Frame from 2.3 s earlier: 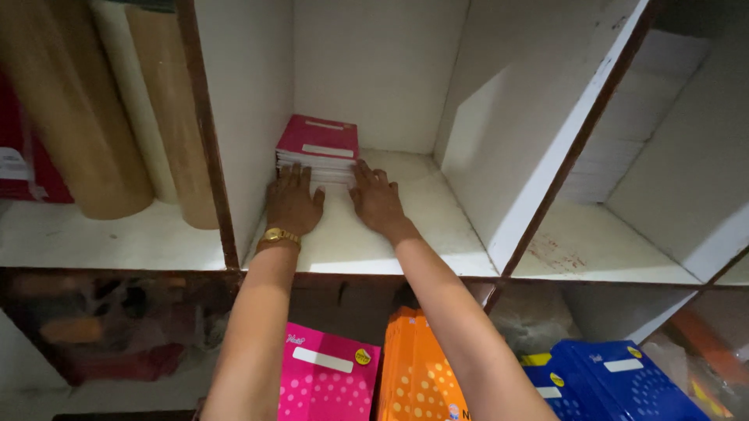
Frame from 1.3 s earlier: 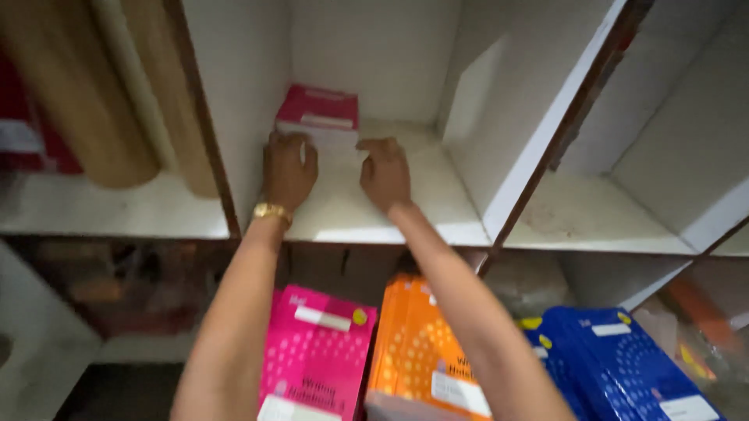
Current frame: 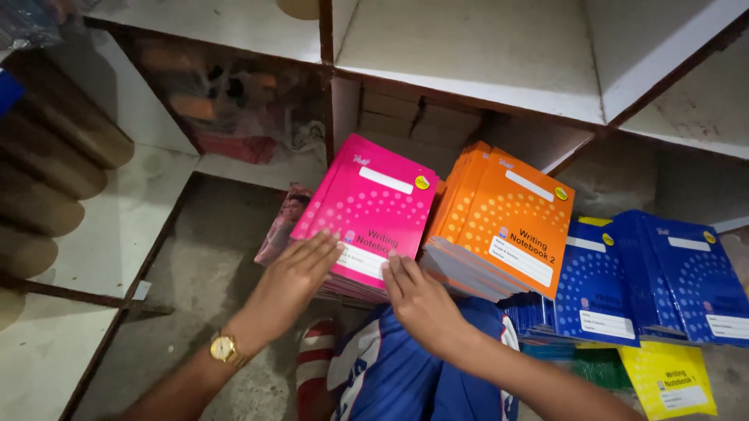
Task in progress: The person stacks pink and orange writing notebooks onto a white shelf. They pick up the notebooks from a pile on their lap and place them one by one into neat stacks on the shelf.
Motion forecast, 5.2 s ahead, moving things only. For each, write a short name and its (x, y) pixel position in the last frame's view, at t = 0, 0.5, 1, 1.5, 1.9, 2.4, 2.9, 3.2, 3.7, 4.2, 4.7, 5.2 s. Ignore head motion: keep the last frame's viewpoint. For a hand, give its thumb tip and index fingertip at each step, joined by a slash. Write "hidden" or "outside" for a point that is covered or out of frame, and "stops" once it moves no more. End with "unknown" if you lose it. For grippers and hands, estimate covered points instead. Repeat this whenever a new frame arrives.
pink writing notebooks: (370, 213) (366, 248) (481, 71) outside outside outside outside stops
left hand: (325, 277)/(340, 246) (317, 310)/(331, 271) (393, 184)/(421, 136) outside outside outside outside outside outside outside outside outside
right hand: (402, 298)/(390, 262) (413, 322)/(394, 290) (550, 199)/(547, 175) outside outside outside outside outside outside outside outside outside

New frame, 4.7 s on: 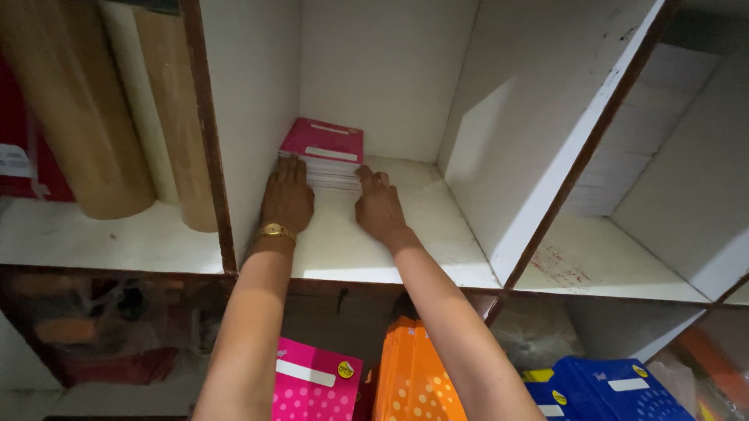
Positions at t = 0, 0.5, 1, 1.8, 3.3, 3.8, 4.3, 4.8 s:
pink writing notebooks: (314, 387) (314, 387) (314, 387) (314, 387) outside outside outside (344, 233)
left hand: (309, 189)/(299, 159) (309, 185)/(298, 156) (315, 187)/(301, 163) (302, 180)/(291, 163) outside outside outside (314, 275)/(334, 244)
right hand: (365, 202)/(358, 170) (363, 208)/(356, 171) (364, 207)/(357, 173) (365, 200)/(354, 178) outside outside outside (403, 280)/(395, 264)

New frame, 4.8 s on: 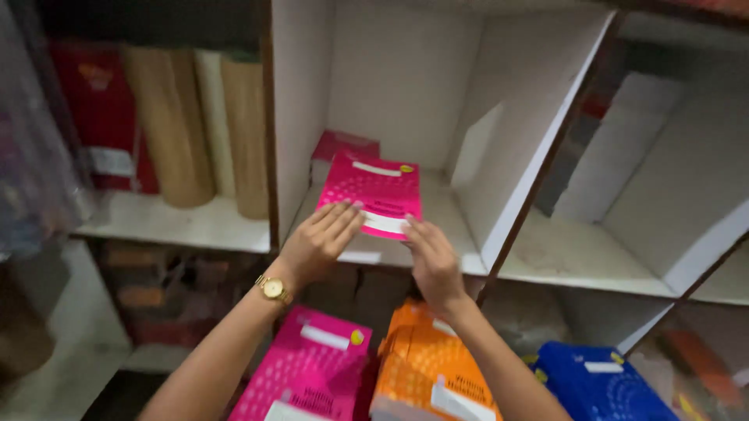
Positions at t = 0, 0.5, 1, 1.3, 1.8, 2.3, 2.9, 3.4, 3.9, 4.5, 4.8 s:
pink writing notebooks: (371, 194) (346, 155) (349, 150) (349, 149) (350, 145) (351, 146) (348, 146) stops
left hand: (347, 237)/(362, 215) (332, 186)/(341, 174) (327, 182)/(331, 163) (329, 181)/(334, 174) (334, 190)/(332, 164) (341, 189)/(332, 165) (339, 189)/(328, 166) stops
right hand: (411, 243)/(405, 230) (391, 191)/(376, 175) (389, 195)/(383, 166) (386, 195)/(377, 175) (384, 202)/(378, 172) (378, 198)/(378, 172) (379, 198)/(383, 166) (379, 202)/(382, 168) (386, 206)/(386, 175) stops

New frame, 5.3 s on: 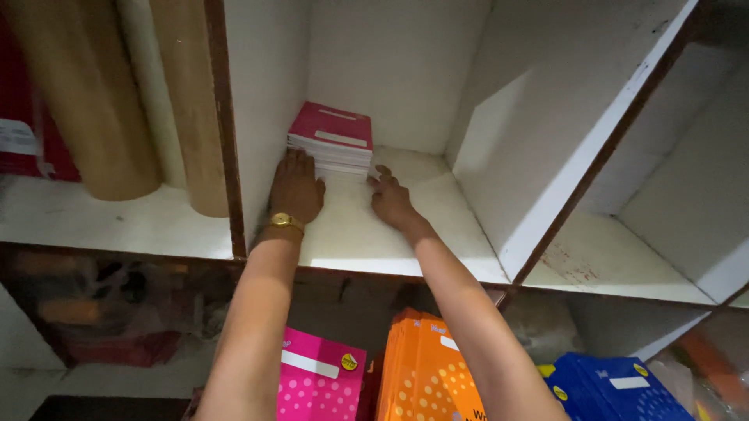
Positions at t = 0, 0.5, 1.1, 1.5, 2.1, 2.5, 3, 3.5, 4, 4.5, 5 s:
pink writing notebooks: (332, 126) (331, 124) (320, 136) (312, 160) stops
pink writing notebooks: (318, 381) (318, 381) (318, 381) (318, 381) (318, 381) (318, 381) outside outside outside outside (423, 279)
left hand: (321, 179)/(308, 154) (322, 176)/(306, 173) (322, 182)/(315, 170) (322, 179)/(310, 174) (326, 203)/(325, 199) (295, 391)/(290, 385) outside outside outside outside (356, 313)/(380, 273)
right hand: (378, 197)/(369, 178) (377, 191)/(368, 171) (373, 190)/(371, 168) (385, 189)/(377, 170) (374, 223)/(360, 208) outside outside outside outside outside (455, 333)/(454, 318)

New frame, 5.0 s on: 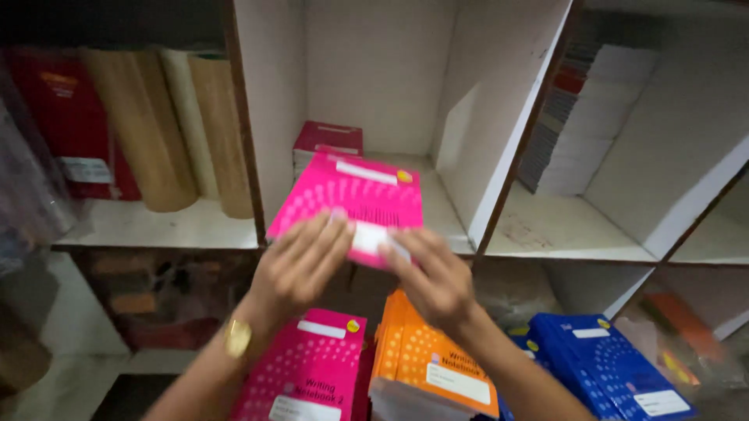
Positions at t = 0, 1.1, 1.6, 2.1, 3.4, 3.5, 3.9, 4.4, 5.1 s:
pink writing notebooks: (351, 205) (330, 144) stops
orange writing notebooks: (448, 357) (448, 357) (448, 357) (448, 357) (448, 357) (448, 357) (448, 357) (445, 350) (452, 314)
left hand: (337, 248)/(348, 224) (318, 169)/(320, 151) (316, 176)/(322, 159) (316, 178)/(317, 154) (330, 179)/(329, 158) (340, 180)/(342, 164) (418, 316)/(422, 302) (424, 403)/(430, 371) (426, 373)/(443, 335)
right hand: (396, 257)/(388, 242) (359, 168)/(352, 152) (365, 177)/(357, 160) (363, 183)/(355, 161) (376, 191)/(365, 169) (385, 196)/(374, 181) (459, 348)/(450, 329) outside/(477, 379) (528, 377)/(521, 349)

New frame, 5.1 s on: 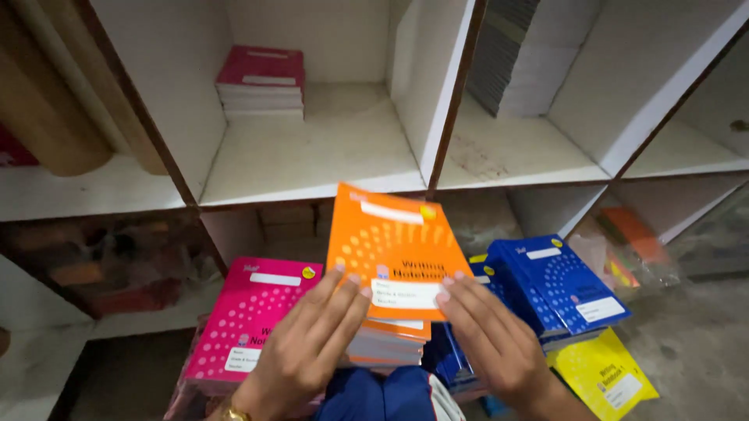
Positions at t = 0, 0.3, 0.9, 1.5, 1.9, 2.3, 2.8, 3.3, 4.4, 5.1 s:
orange writing notebooks: (396, 251) (369, 194) (350, 131) (340, 97) (338, 93) (339, 90) (337, 90) (334, 88) (336, 107) hidden
orange writing notebooks: (392, 330) (392, 330) (392, 330) (392, 330) (392, 330) (392, 330) (392, 330) (392, 330) (375, 263) (360, 279)
left hand: (347, 322)/(361, 283) (318, 245)/(339, 216) (318, 167)/(331, 154) (325, 122)/(329, 121) (337, 117)/(332, 126) (340, 114)/(331, 120) (335, 116)/(322, 115) (335, 114)/(322, 110) (358, 328)/(357, 295) (340, 341)/(347, 310)
right hand: (454, 314)/(445, 289) (418, 239)/(409, 215) (393, 168)/(380, 149) (378, 115)/(373, 113) (379, 117)/(372, 115) (374, 118)/(368, 108) (361, 110)/(365, 109) (361, 110)/(365, 110) (403, 343)/(411, 304) (408, 346)/(405, 325)

